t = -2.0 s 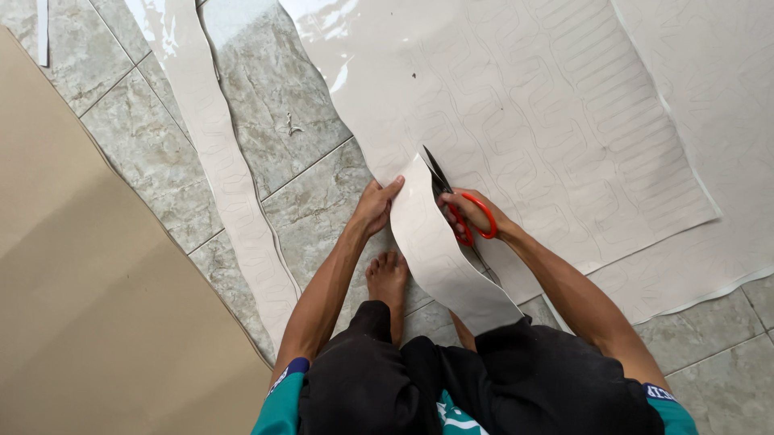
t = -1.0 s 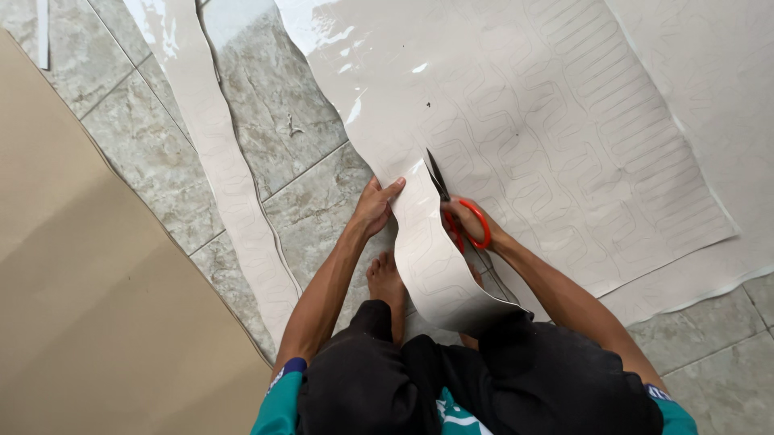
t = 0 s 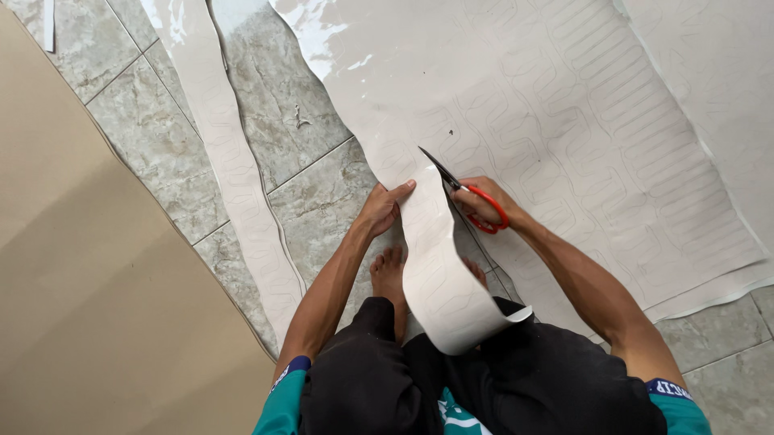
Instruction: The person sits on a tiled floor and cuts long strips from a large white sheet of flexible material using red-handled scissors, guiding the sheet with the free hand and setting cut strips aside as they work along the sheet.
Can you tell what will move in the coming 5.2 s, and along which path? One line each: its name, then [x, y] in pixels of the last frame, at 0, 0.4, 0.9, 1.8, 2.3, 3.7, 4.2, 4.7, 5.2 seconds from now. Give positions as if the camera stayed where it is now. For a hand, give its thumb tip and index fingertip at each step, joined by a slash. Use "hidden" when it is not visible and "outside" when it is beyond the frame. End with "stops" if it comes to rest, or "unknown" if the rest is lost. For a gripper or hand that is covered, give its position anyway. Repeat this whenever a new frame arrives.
red-handled scissors: [461, 190] [447, 183] [445, 181] [452, 174] [440, 174] [420, 145] [405, 138] [403, 132] [402, 111]
large glossy white sheet with traced patterns: [532, 139] [531, 139] [534, 141] [527, 127] [521, 131] [509, 120] [501, 112] stops
long wavy white strip: [438, 284] [429, 280] [428, 277] [454, 253] [464, 249] [440, 227] [427, 213] [427, 214] [421, 216]
left hand: [411, 181]/[417, 175] [406, 169]/[411, 162] [405, 164]/[410, 157] [394, 152]/[398, 144] [383, 145]/[388, 140] [375, 142]/[376, 132] [346, 111]/[345, 101] [355, 117]/[353, 104] [355, 122]/[358, 112]
right hand: [455, 193]/[460, 206] [441, 181]/[444, 200] [439, 179]/[429, 192] [446, 178]/[450, 191] [435, 175]/[435, 190] [414, 149]/[422, 164] [403, 140]/[396, 155] [396, 133]/[393, 148] [397, 117]/[409, 129]

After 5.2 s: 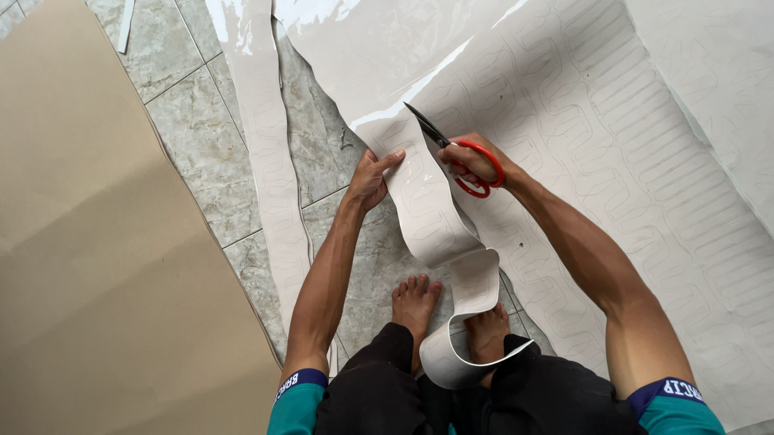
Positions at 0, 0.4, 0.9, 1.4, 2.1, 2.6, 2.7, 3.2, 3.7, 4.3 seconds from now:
red-handled scissors: [450, 147] [492, 150] [584, 289] [605, 266] [471, 185] [470, 187] [468, 188] [457, 171] [445, 150] [439, 135]
large glossy white sheet with traced patterns: [544, 163] [561, 166] [546, 184] [551, 184] [551, 164] [548, 159] [542, 154] [547, 148] [541, 145] [532, 133]
long wavy white strip: [453, 251] [464, 239] [467, 252] [485, 248] [452, 255] [454, 259] [462, 258] [455, 243] [458, 237] [460, 239]
left hand: [400, 152]/[403, 142] [385, 124]/[393, 126] [414, 172]/[414, 162] [436, 167]/[439, 159] [433, 174]/[441, 167] [430, 179]/[434, 174] [424, 172]/[426, 163] [409, 150]/[411, 142] [404, 134]/[405, 129] [393, 121]/[398, 117]
right hand: [444, 153]/[455, 166] [477, 164]/[495, 154] [563, 291]/[588, 283] [576, 268]/[601, 261] [469, 178]/[483, 204] [464, 191]/[476, 209] [460, 188]/[467, 207] [447, 176]/[452, 191] [441, 149]/[439, 172] [436, 138]/[446, 156]

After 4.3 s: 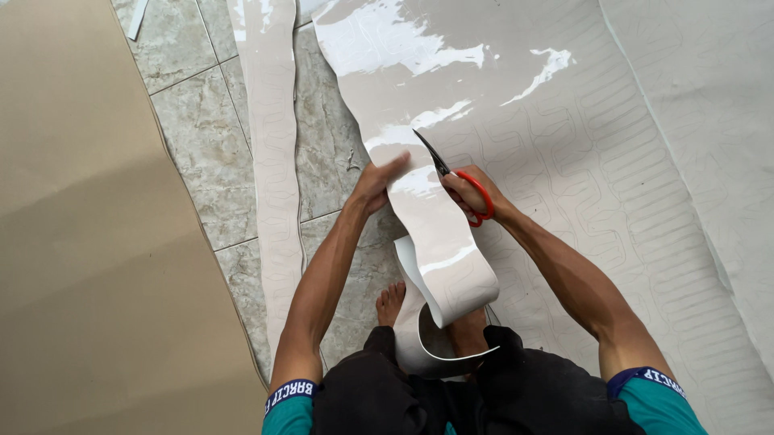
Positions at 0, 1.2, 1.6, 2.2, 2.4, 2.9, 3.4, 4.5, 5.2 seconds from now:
red-handled scissors: [449, 175] [431, 152] [430, 135] [428, 145] [428, 149] [429, 163] [423, 168] [411, 155] [412, 118]
large glossy white sheet with traced patterns: [538, 187] [546, 169] [551, 169] [552, 169] [554, 169] [561, 186] [558, 187] [550, 162] [552, 158]
long wavy white strip: [456, 278] [455, 277] [464, 266] [465, 266] [464, 267] [464, 272] [461, 273] [450, 268] [456, 260]
left hand: [405, 156]/[409, 149] [381, 113]/[381, 105] [382, 115]/[380, 105] [363, 111]/[362, 100] [364, 118]/[362, 106] [350, 115]/[341, 101] [346, 121]/[340, 107] [319, 93]/[320, 81] [349, 94]/[354, 85]
right hand: [445, 178]/[452, 196] [428, 155]/[427, 173] [425, 135]/[429, 156] [421, 146]/[414, 159] [418, 150]/[414, 164] [409, 167]/[405, 174] [412, 170]/[399, 168] [402, 158]/[409, 172] [406, 117]/[381, 126]

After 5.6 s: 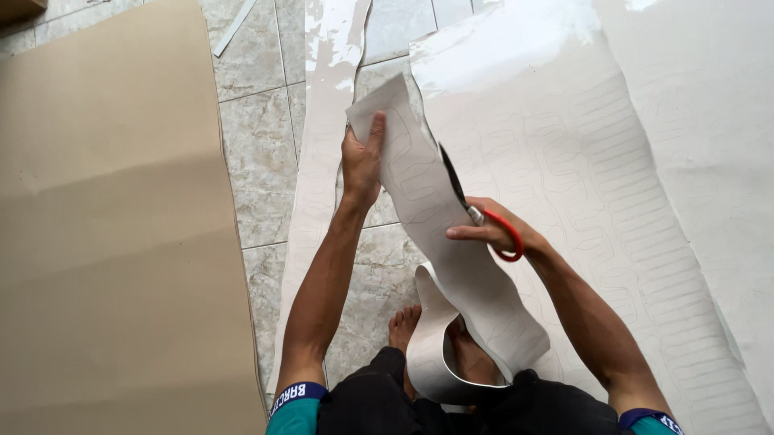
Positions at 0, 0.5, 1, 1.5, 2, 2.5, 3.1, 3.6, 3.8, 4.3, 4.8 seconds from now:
red-handled scissors: [473, 213] [614, 65] [416, 150] [322, 190] [327, 192] [303, 152] [338, 117] [561, 315] [611, 421] [577, 192] [552, 301]
large glossy white sheet with traced patterns: [568, 211] [568, 211] [568, 211] [568, 211] [568, 211] [568, 211] [568, 211] [568, 211] [582, 226] [582, 148] [582, 94]
long wavy white strip: [481, 290] [492, 263] [281, 209] [298, 234] [287, 228] [262, 206] [291, 172] [329, 163] stops
left hand: [377, 120]/[383, 115] [447, 304]/[450, 259] [282, 280]/[288, 273] [325, 266]/[333, 260] [325, 313]/[327, 306] [271, 345]/[252, 332] [285, 305]/[273, 313] [464, 243]/[460, 243] [505, 231]/[496, 248] [499, 172]/[481, 175] [506, 194]/[499, 207]
right hand: [451, 224]/[456, 217] [581, 52]/[571, 58] unknown

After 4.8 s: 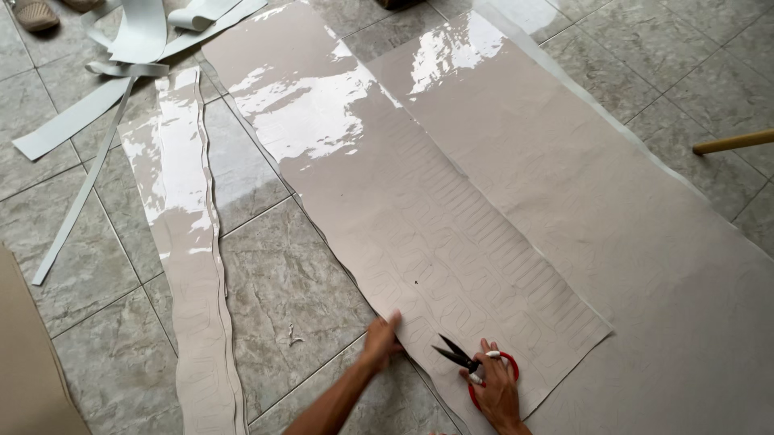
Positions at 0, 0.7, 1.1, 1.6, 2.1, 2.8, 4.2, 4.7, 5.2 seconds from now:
red-handled scissors: [474, 366] [440, 330] [445, 384] [434, 378] [432, 377] [428, 369] [426, 363] stops
large glossy white sheet with traced patterns: [405, 211] [375, 196] [405, 260] [437, 281] [439, 279] [429, 283] [439, 291] [437, 296] [445, 302]
left hand: [393, 296]/[394, 307] [381, 306]/[384, 307] [392, 325]/[392, 318] [400, 342]/[399, 332] [394, 338]/[395, 328] [386, 352]/[386, 340] [385, 338]/[386, 332] [385, 349]/[386, 340] [389, 351]/[390, 342]
right hand: [460, 366]/[475, 351] [430, 340]/[440, 321] [434, 383]/[435, 392] [437, 375]/[426, 394] [435, 368]/[427, 389] [425, 363]/[428, 382] [421, 360]/[422, 382] [420, 353]/[428, 375] [424, 350]/[421, 376]

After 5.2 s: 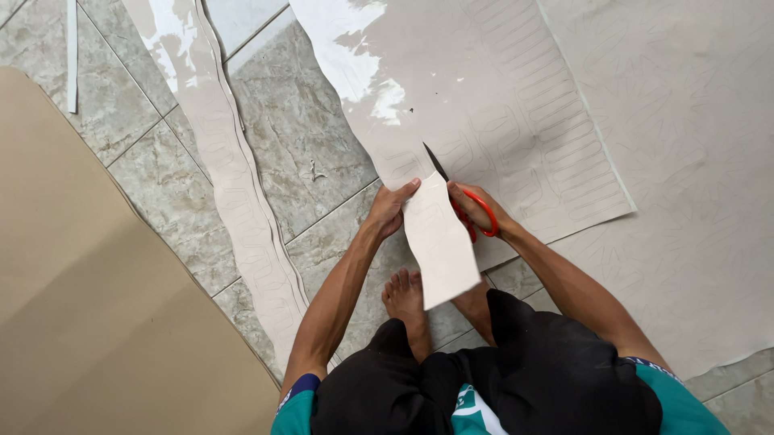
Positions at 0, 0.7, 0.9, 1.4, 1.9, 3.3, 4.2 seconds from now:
large glossy white sheet with traced patterns: [466, 109] [476, 118] [473, 120] [474, 123] [474, 130] [479, 129] [483, 130]
left hand: [416, 181]/[420, 173] [418, 182]/[422, 176] [412, 174]/[414, 168] [413, 183]/[415, 174] [411, 179]/[414, 171] [403, 172]/[406, 165] [394, 156]/[398, 150]
right hand: [452, 181]/[448, 207] [455, 188]/[444, 213] [456, 193]/[449, 218] [454, 190]/[462, 213] [451, 184]/[456, 212] [442, 181]/[453, 203] [445, 178]/[448, 207]

